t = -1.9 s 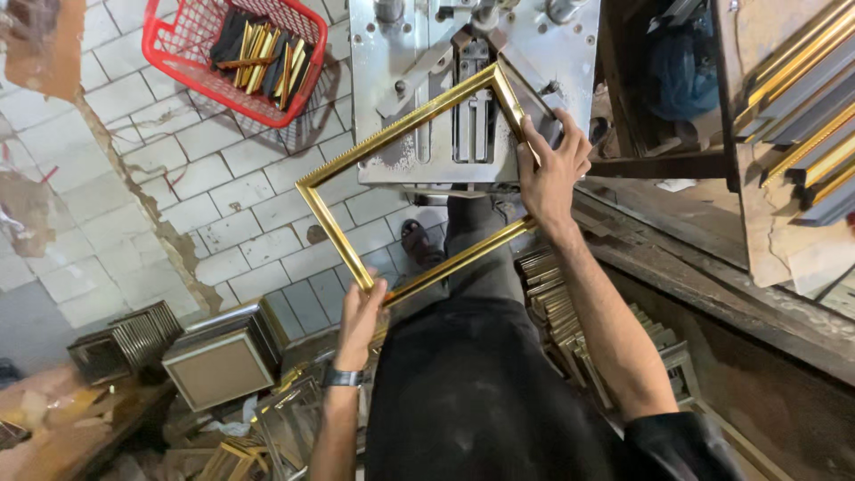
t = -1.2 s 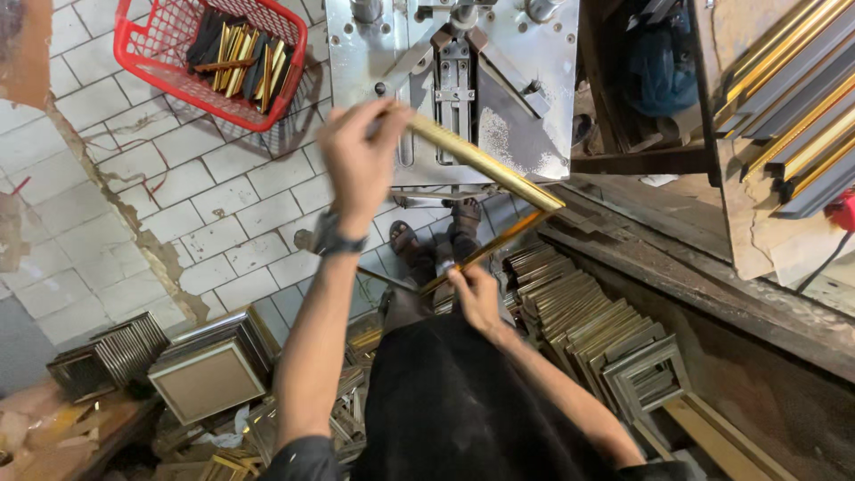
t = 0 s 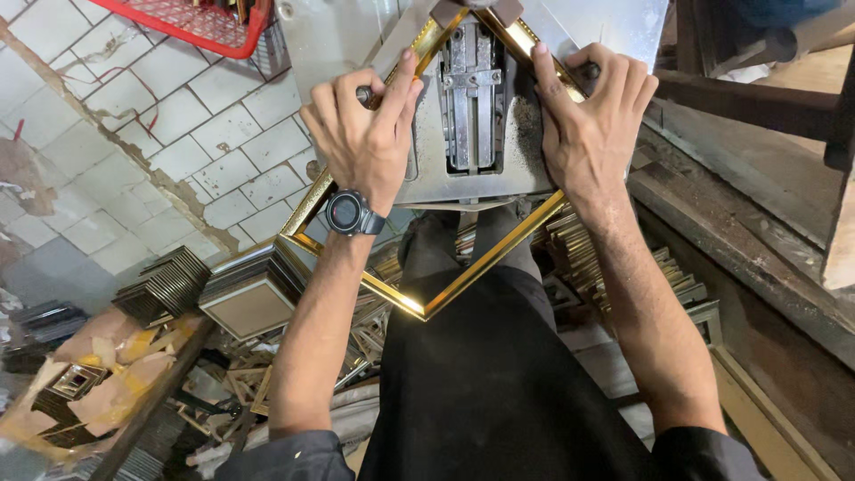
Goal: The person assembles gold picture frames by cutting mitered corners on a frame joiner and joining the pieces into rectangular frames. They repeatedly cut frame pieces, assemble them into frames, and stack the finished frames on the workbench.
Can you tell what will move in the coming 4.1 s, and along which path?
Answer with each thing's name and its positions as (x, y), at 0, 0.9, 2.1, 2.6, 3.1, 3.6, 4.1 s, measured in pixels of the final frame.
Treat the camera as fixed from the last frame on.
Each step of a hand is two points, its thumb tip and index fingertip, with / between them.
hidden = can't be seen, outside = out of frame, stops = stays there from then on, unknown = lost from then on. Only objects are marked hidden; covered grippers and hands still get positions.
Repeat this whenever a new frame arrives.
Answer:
gold rectangular picture frame: (441, 160) (445, 186) (462, 272) outside hidden hidden hidden
left hand: (417, 90)/(412, 59) (418, 102)/(414, 77) (377, 281)/(337, 266) (608, 177)/(623, 144) (591, 119)/(607, 91) (591, 128)/(602, 99) (574, 140)/(579, 119)
right hand: (555, 90)/(543, 53) (543, 105)/(535, 66) (531, 319)/(515, 292) outside outside outside outside

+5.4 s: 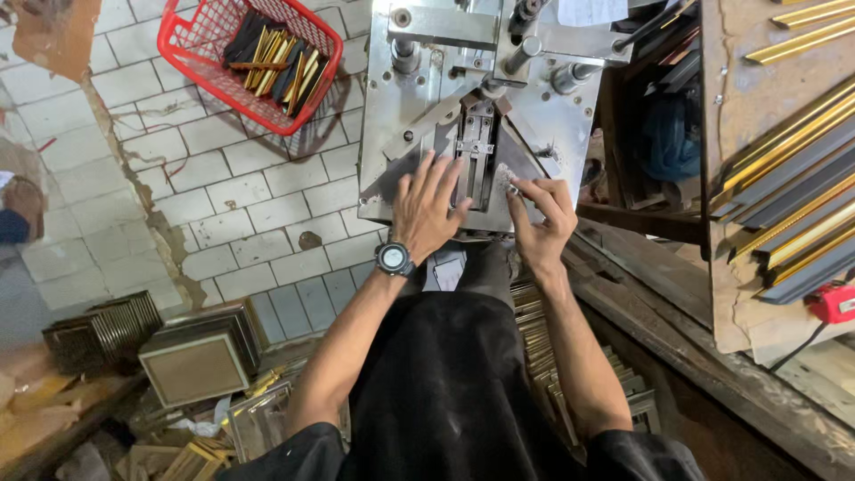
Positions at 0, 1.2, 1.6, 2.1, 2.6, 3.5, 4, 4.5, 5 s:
bundle of long gold and black moulding strips: (795, 200) (795, 200) (795, 200) (795, 200) (795, 200) outside (838, 155) outside (818, 185)
bundle of short gold and black moulding strips: (808, 24) (808, 24) (808, 24) (808, 24) outside outside stops
left hand: (467, 202)/(456, 162) (457, 205)/(451, 196) (457, 204)/(456, 180) (590, 177)/(599, 166) outside (809, 126)/(793, 80) (788, 139)/(769, 84) (812, 136)/(755, 118) (819, 183)/(740, 175)
right hand: (511, 196)/(516, 184) (468, 173)/(468, 158) (462, 170)/(471, 146) (840, 218)/(839, 205) (776, 53)/(800, 64) (854, 206)/outside outside outside (804, 185)/(798, 195)

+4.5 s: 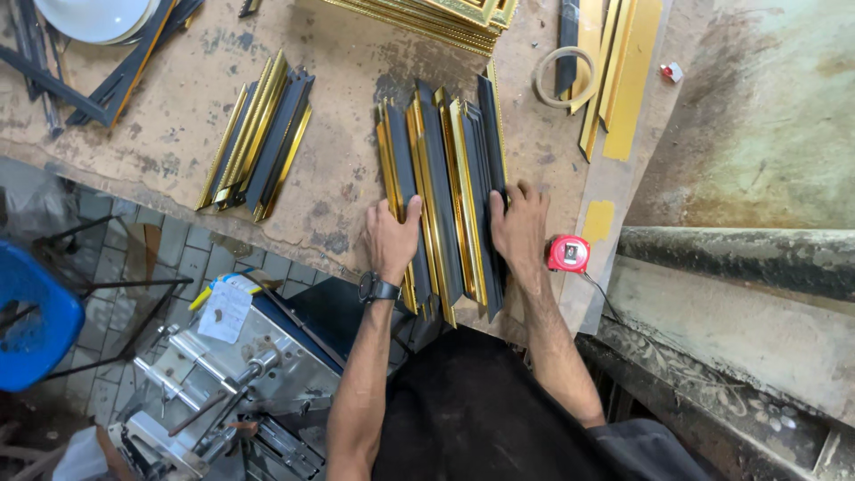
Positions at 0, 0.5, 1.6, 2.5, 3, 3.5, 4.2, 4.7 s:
bundle of long gold and black moulding strips: (441, 200) (456, 220) (471, 216) (488, 196) (474, 164) stops
long gold moulding strip: hidden hidden hidden hidden (550, 197) (545, 162) (393, 381) (361, 351)
short gold moulding strip: hidden hidden hidden hidden hidden (336, 76) (282, 457) (275, 414)
left hand: (418, 198)/(396, 206) (460, 207)/(441, 223) (477, 245)/(428, 176) (481, 194)/(428, 174) (321, 138)/(288, 118) (313, 122)/(312, 105) (309, 451)/(291, 449) (291, 412)/(271, 411)
right hand: (490, 197)/(505, 182) (451, 225)/(475, 203) (451, 203)/(459, 173) (511, 210)/(524, 195) (553, 204)/(549, 202) (545, 177)/(548, 162) (390, 387)/(360, 386) (335, 351)/(320, 347)

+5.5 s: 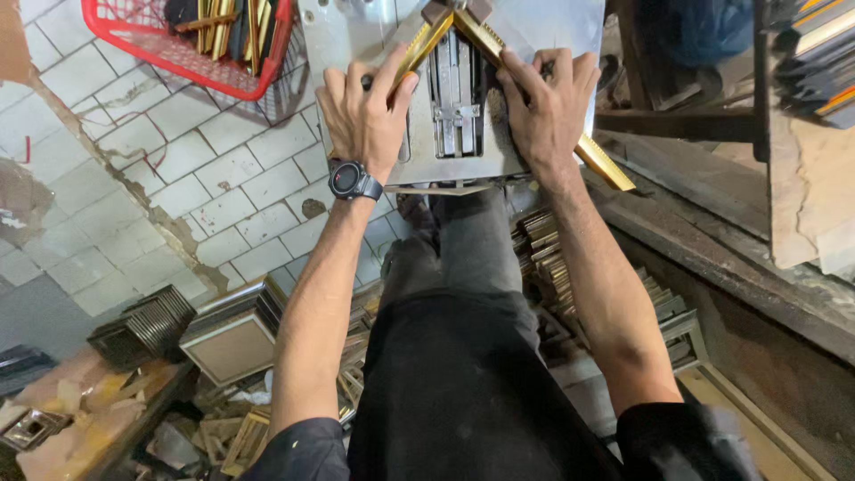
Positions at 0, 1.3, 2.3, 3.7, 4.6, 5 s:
long gold moulding strip: (544, 100) (518, 123) outside stops
short gold moulding strip: (407, 60) (407, 119) outside hidden hidden hidden
long gold moulding strip: hidden hidden outside (547, 101) (550, 91) (549, 98)
short gold moulding strip: hidden hidden outside (408, 65) (416, 53) (410, 63)
left hand: (416, 76)/(403, 41) (400, 139)/(394, 121) outside (415, 79)/(410, 49) (420, 71)/(414, 47) (416, 78)/(414, 54)
right hand: (503, 75)/(507, 52) (539, 192)/(547, 148) outside (512, 75)/(510, 46) (508, 68)/(508, 43) (519, 72)/(509, 47)

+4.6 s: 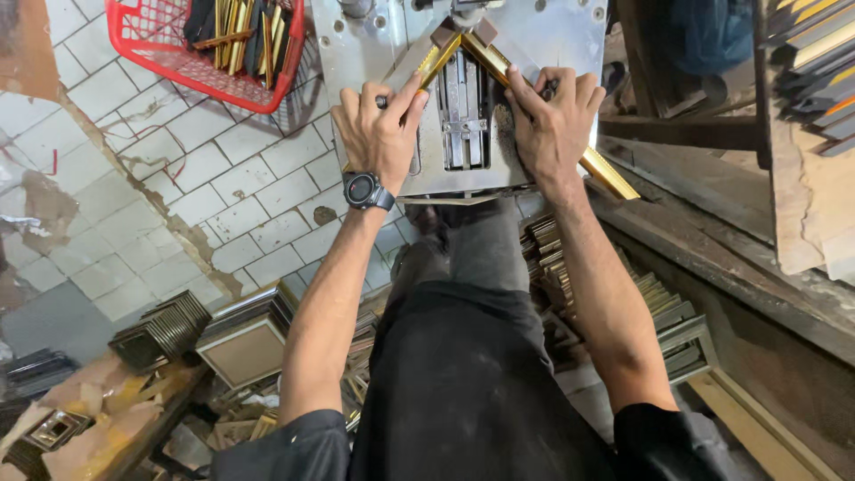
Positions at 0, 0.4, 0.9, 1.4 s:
long gold moulding strip: (549, 116) (548, 124) (552, 132) (479, 234)
short gold moulding strip: (419, 80) (413, 89) (414, 98) (367, 275)
left hand: (424, 96)/(418, 74) (419, 103)/(418, 80) (417, 113)/(417, 92) (455, 232)/(453, 212)
right hand: (509, 94)/(509, 71) (519, 98)/(509, 74) (515, 100)/(504, 72) (528, 262)/(546, 231)

